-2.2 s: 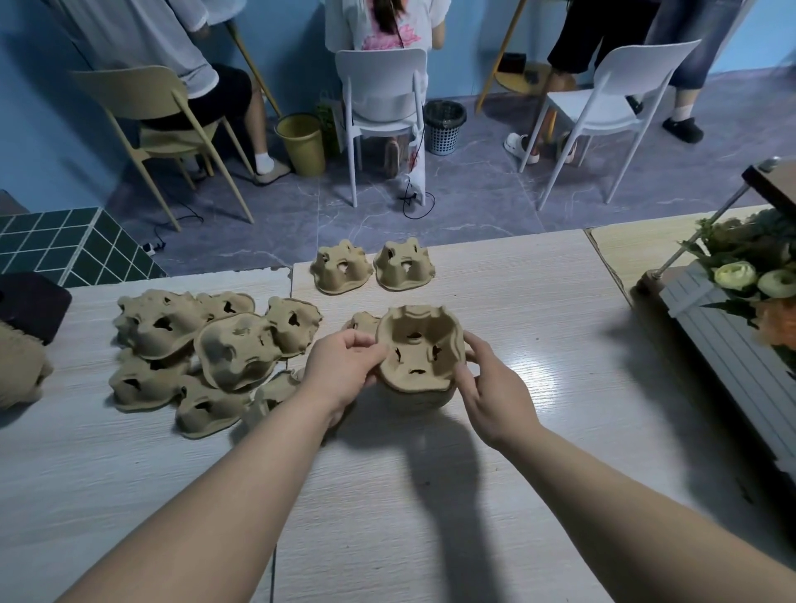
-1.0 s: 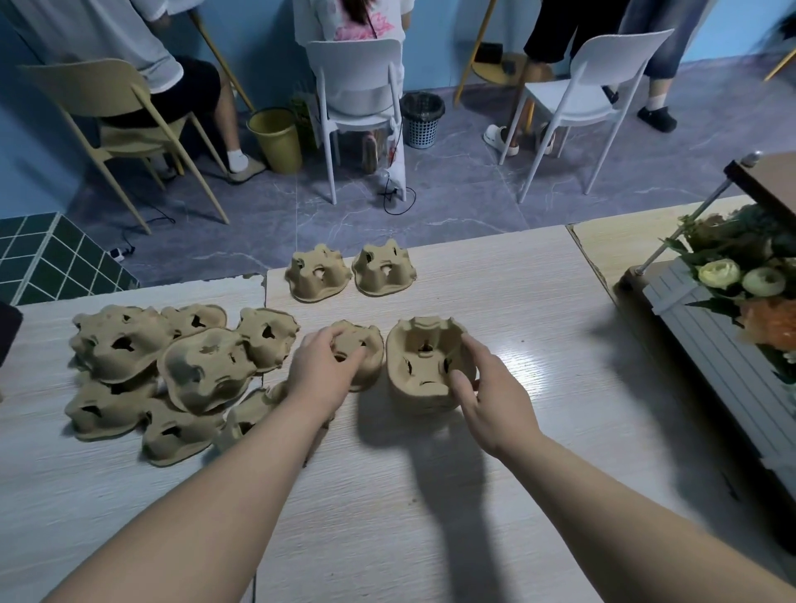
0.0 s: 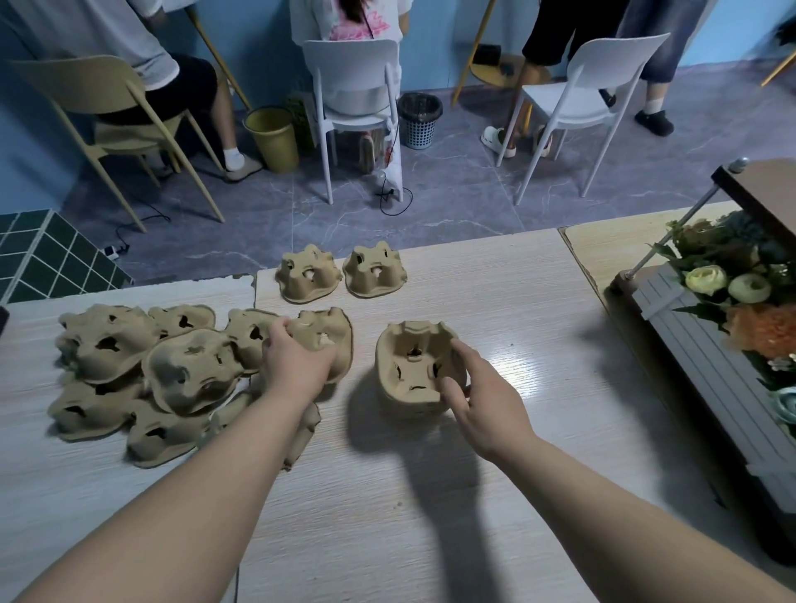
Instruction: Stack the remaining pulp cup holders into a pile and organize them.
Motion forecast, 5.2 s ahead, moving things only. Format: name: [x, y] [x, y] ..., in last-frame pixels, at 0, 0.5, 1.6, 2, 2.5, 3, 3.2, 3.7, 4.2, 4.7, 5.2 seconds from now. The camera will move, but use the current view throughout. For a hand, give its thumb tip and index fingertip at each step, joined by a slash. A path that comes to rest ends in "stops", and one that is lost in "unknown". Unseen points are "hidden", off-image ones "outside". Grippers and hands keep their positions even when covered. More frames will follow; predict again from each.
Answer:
stack of pulp cup holders: [417, 369] [415, 371] [415, 398] [414, 388] [426, 338] [439, 315] [438, 313] [438, 313] [439, 314] [440, 336] [442, 339]
brown pulp cup holder: [321, 342] [333, 298] [415, 350] [413, 359] [426, 327] [439, 306] [438, 305] [438, 306] [439, 307] hidden hidden
brown pulp cup holder: [374, 270] [374, 270] [374, 270] [374, 270] [374, 270] [378, 266] [379, 269] [374, 298] [354, 256] [434, 289] [443, 296]
left hand: [328, 345]/[285, 320] [330, 308]/[333, 308] [386, 344]/[384, 355] [379, 358]/[371, 348] [393, 331]/[392, 318] [382, 262]/[362, 235] [386, 272]/[369, 237] [377, 290]/[359, 273] [351, 253]/[353, 265] [408, 288]/[417, 295] [433, 284]/[417, 279]
right hand: [443, 378]/[449, 337] [441, 380]/[448, 338] [449, 365]/[451, 339] [444, 368]/[454, 333] [451, 340]/[471, 296] [462, 316]/[466, 279] [461, 317]/[466, 280] [462, 320]/[467, 283] [462, 320]/[466, 278] [465, 323]/[466, 278] [467, 327]/[468, 284]

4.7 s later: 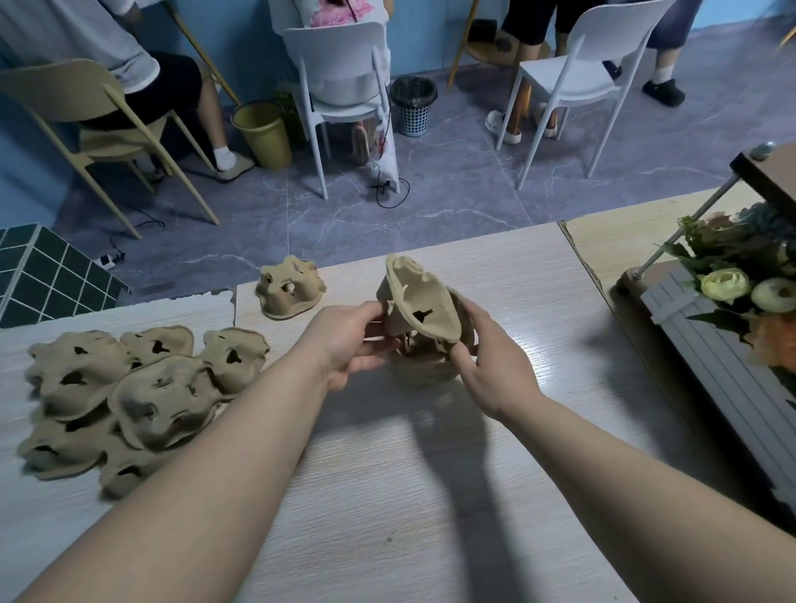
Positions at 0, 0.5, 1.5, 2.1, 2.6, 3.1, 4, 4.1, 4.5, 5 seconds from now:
stack of pulp cup holders: [425, 358] [428, 361] [426, 338] [383, 363] [367, 357] [357, 360] [339, 385] [342, 395] [342, 414] [338, 417]
brown pulp cup holder: [418, 305] [429, 313] [426, 324] [379, 354] [360, 350] [349, 354] [332, 378] [338, 385] hidden hidden
brown pulp cup holder: [290, 287] [290, 287] [290, 287] [290, 287] [288, 286] [295, 312] [265, 315] [291, 321] [337, 348] [337, 364]
left hand: [387, 308]/[396, 316] [412, 305]/[395, 298] [391, 327]/[390, 302] [327, 327]/[303, 296] [294, 293]/[269, 251] [290, 313]/[275, 288] [247, 316]/[249, 332] [268, 326]/[274, 340] [286, 359]/[307, 366] [294, 350]/[295, 348]
right hand: [453, 342]/[452, 292] [455, 347]/[455, 298] [454, 339]/[457, 292] [412, 357]/[409, 313] [396, 358]/[393, 316] [394, 369]/[384, 320] [372, 384]/[374, 339] [373, 382]/[381, 342] [379, 381]/[377, 346] [384, 378]/[372, 350]

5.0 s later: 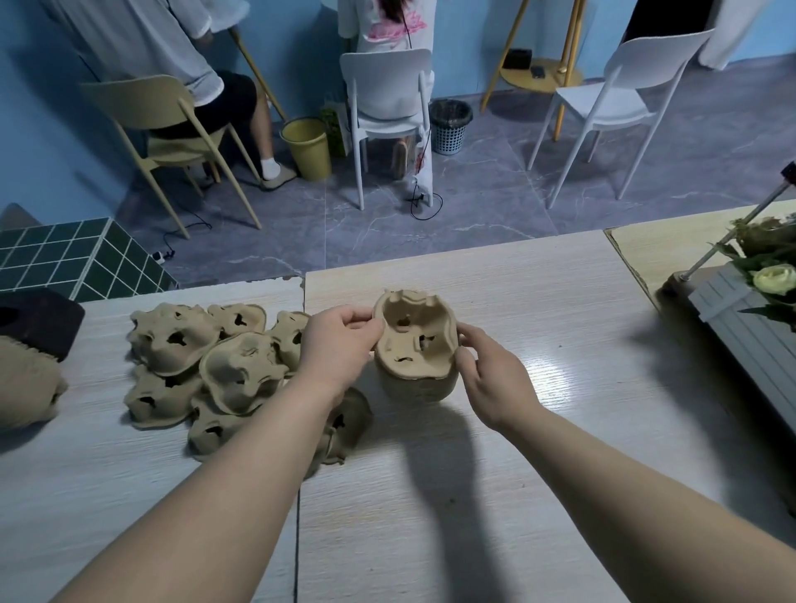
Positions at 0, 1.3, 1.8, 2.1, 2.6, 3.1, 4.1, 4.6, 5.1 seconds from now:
stack of pulp cup holders: [417, 380] [432, 440] [413, 448] [406, 449] [404, 451] [402, 479] [401, 481] [407, 447] [406, 446]
brown pulp cup holder: [415, 334] [430, 425] [414, 435] [409, 436] [408, 436] hidden hidden hidden hidden
brown pulp cup holder: [301, 434] [301, 434] [297, 420] [303, 420] [317, 379] [405, 408] [408, 421] [412, 427] [412, 429]
left hand: [383, 317]/[386, 315] [388, 429]/[384, 398] [324, 435]/[291, 384] [288, 444]/[281, 388] [292, 386]/[288, 369] [369, 418]/[372, 432] [361, 407]/[364, 403] [364, 418]/[367, 399] [343, 430]/[314, 385]
right hand: [460, 347]/[447, 324] [457, 459]/[467, 393] [424, 474]/[450, 401] [430, 466]/[442, 404] [432, 467]/[441, 408] [438, 471]/[446, 415] [468, 469]/[452, 426] [433, 464]/[442, 407] [435, 461]/[446, 408]

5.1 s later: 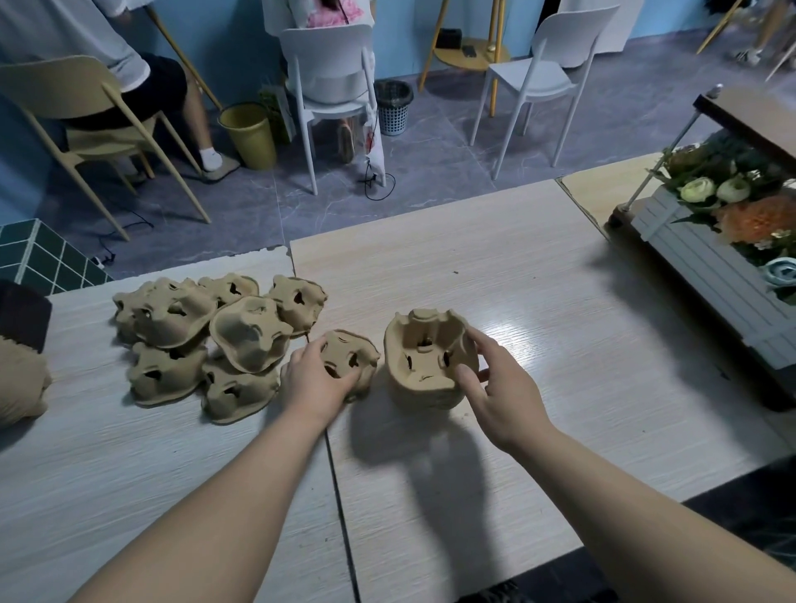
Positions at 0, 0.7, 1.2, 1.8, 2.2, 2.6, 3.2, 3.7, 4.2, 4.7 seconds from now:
stack of pulp cup holders: [429, 361] [428, 362] [431, 380] [433, 385] [432, 386] [431, 380] [391, 357] [372, 351] stops
brown pulp cup holder: [345, 362] [332, 322] [419, 336] [423, 329] [429, 320] [431, 347] [390, 341] [374, 340] stops
brown pulp cup holder: [250, 332] [250, 332] [250, 332] [250, 332] [250, 332] [250, 332] [250, 332] [251, 324] [264, 329] [273, 329]
left hand: [361, 368]/[324, 335] [336, 329]/[314, 327] [398, 312]/[409, 327] [412, 336]/[401, 335] [387, 324]/[388, 331] [388, 341]/[392, 336] [351, 347]/[355, 330] [274, 335]/[229, 296] [268, 338]/[238, 309] [262, 328]/[254, 298]
right hand: [457, 367]/[459, 322] [457, 368]/[458, 324] [457, 366]/[464, 320] [454, 366]/[464, 322] [476, 346]/[473, 323] [464, 361]/[471, 321] [424, 355]/[420, 315] [409, 356]/[407, 313] [410, 358]/[409, 317] [410, 362]/[415, 324]

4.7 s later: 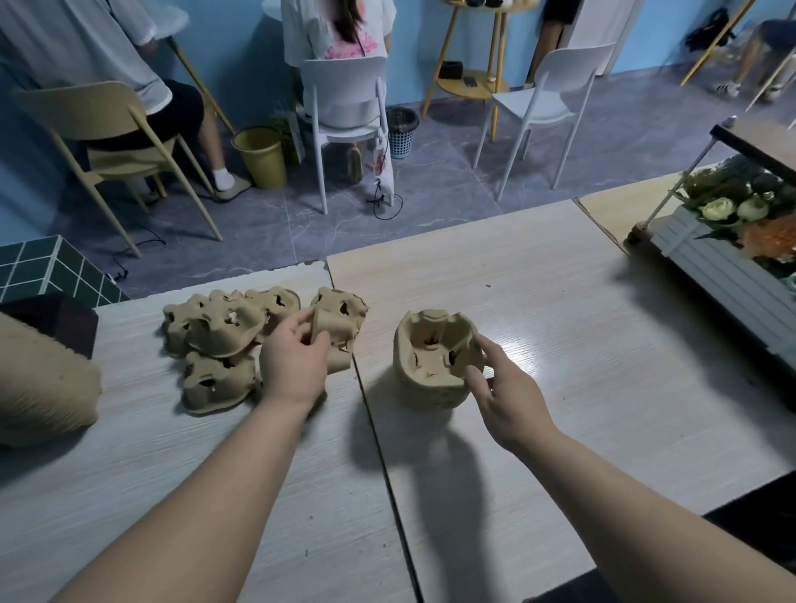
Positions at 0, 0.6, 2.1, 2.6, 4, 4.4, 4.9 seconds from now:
stack of pulp cup holders: [437, 359] [455, 379] [432, 352] [416, 351] [416, 379] stops
brown pulp cup holder: [326, 338] [444, 341] [428, 338] [416, 340] hidden hidden hidden
brown pulp cup holder: [309, 397] [309, 397] [309, 397] [295, 388] [418, 327] [423, 322] [416, 340]
left hand: [324, 335]/[314, 307] [443, 371]/[454, 363] [386, 381]/[336, 339] [299, 400]/[285, 357] [372, 332]/[387, 338] [399, 327]/[401, 337] [387, 353]/[365, 334]
right hand: [469, 367]/[469, 331] [483, 365]/[483, 337] [454, 367]/[447, 336] [449, 358]/[443, 337] [444, 365]/[447, 329] [441, 364]/[454, 320] [425, 373]/[445, 323]

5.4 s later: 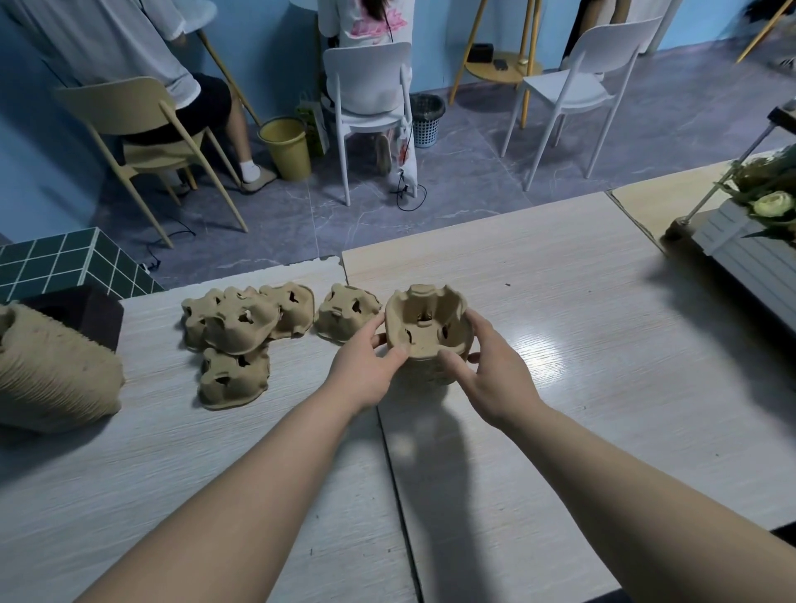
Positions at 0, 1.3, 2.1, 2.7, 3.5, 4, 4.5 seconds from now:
stack of pulp cup holders: [425, 338] [426, 329] [427, 352] [427, 356] [427, 336] [368, 366] [264, 432]
brown pulp cup holder: [347, 312] [325, 323] [422, 304] [430, 303] [427, 317] [366, 352] [257, 420]
left hand: [406, 343]/[387, 306] [312, 324]/[301, 316] [380, 309]/[391, 316] [402, 298]/[399, 299] [397, 323]/[392, 300] [343, 358]/[338, 332] [232, 431]/[228, 399]
right hand: [442, 350]/[459, 304] [440, 347]/[458, 304] [443, 346]/[458, 306] [441, 350]/[457, 306] [429, 347]/[455, 291] [385, 377]/[401, 327] [261, 463]/[283, 385]

